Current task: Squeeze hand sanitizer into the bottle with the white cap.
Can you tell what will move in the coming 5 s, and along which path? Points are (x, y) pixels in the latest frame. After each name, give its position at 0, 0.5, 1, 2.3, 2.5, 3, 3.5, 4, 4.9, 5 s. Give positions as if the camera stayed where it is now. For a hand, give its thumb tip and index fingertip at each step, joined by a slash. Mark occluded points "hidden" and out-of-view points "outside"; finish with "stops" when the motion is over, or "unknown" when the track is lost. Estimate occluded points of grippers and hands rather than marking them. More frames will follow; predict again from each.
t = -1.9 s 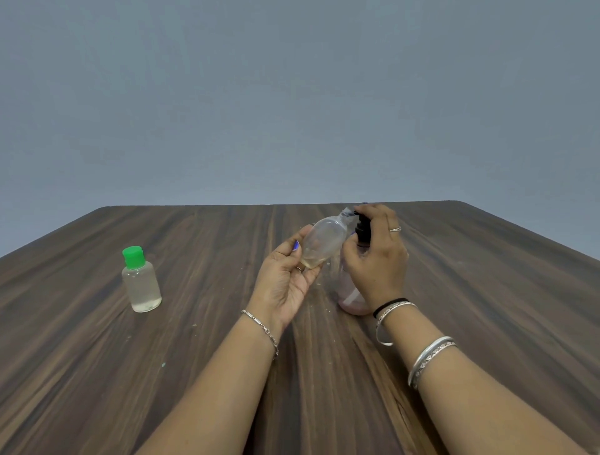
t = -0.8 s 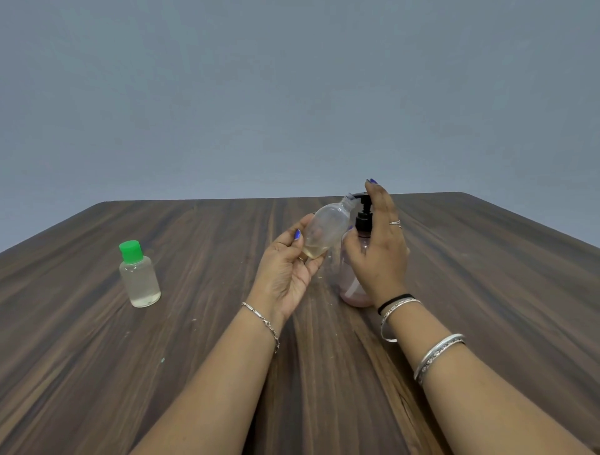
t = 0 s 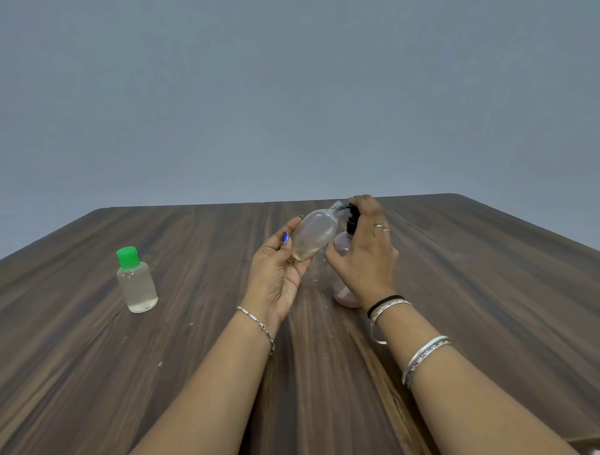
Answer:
right hand: (331, 241)/(352, 200) (330, 240)/(348, 201) (328, 241)/(344, 198) (329, 237)/(348, 192) (328, 237)/(345, 201) (329, 236)/(346, 196) (332, 235)/(352, 186) (331, 236)/(353, 189) (329, 234)/(355, 183) (331, 234)/(350, 190)

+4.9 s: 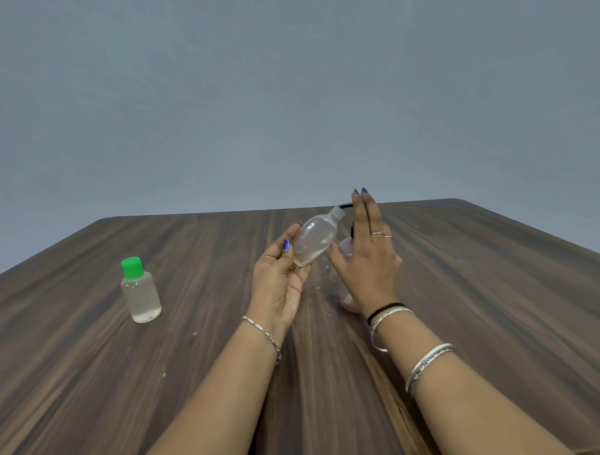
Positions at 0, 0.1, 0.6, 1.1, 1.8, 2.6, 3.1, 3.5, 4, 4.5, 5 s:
left hand: (294, 242)/(302, 226) (294, 242)/(302, 226) (296, 243)/(303, 227) (298, 242)/(305, 227) (296, 241)/(303, 225) (295, 240)/(304, 226) (293, 240)/(301, 226) (293, 241)/(300, 226) (294, 244)/(302, 228) (313, 249)/(315, 228) (314, 245)/(316, 226)
right hand: (331, 242)/(356, 192) (333, 242)/(351, 198) (331, 243)/(356, 191) (331, 242)/(347, 209) (330, 251)/(365, 188) (333, 247)/(353, 196) (335, 246)/(353, 198) (336, 244)/(351, 206) (335, 244)/(351, 211) (332, 245)/(355, 194) (342, 247)/(353, 203)

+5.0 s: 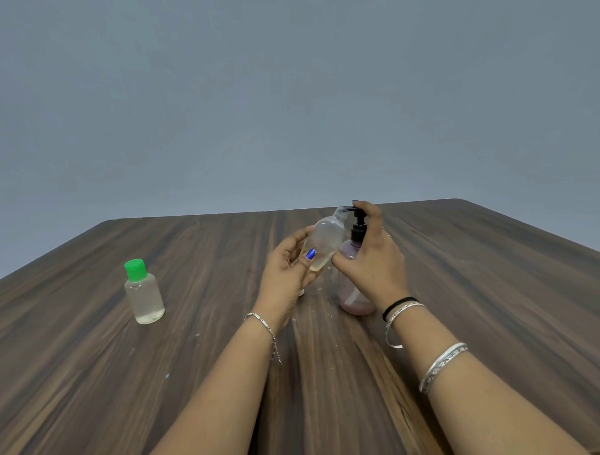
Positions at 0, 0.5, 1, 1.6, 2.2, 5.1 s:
right hand: (343, 248)/(355, 204) (337, 246)/(354, 195) (332, 245)/(354, 202) (331, 245)/(356, 204) (351, 164)/(344, 172) (343, 207)/(345, 215)

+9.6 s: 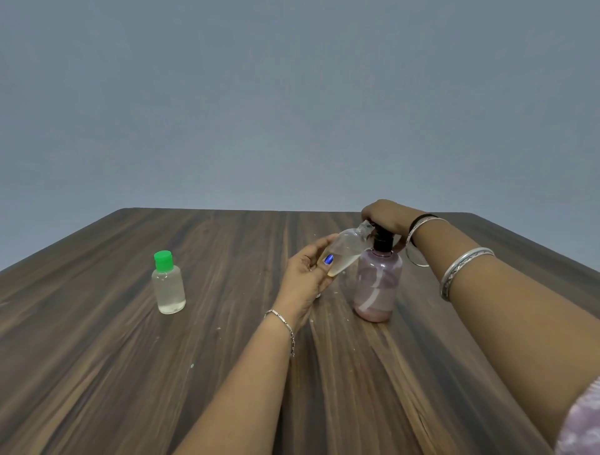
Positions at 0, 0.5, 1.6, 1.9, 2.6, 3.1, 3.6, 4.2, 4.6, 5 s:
right hand: (370, 223)/(366, 233) (374, 215)/(373, 224) (371, 220)/(375, 223) (370, 217)/(373, 223) (372, 218)/(375, 223) (370, 212)/(373, 218) (369, 211)/(374, 215) (371, 217)/(374, 220) stops

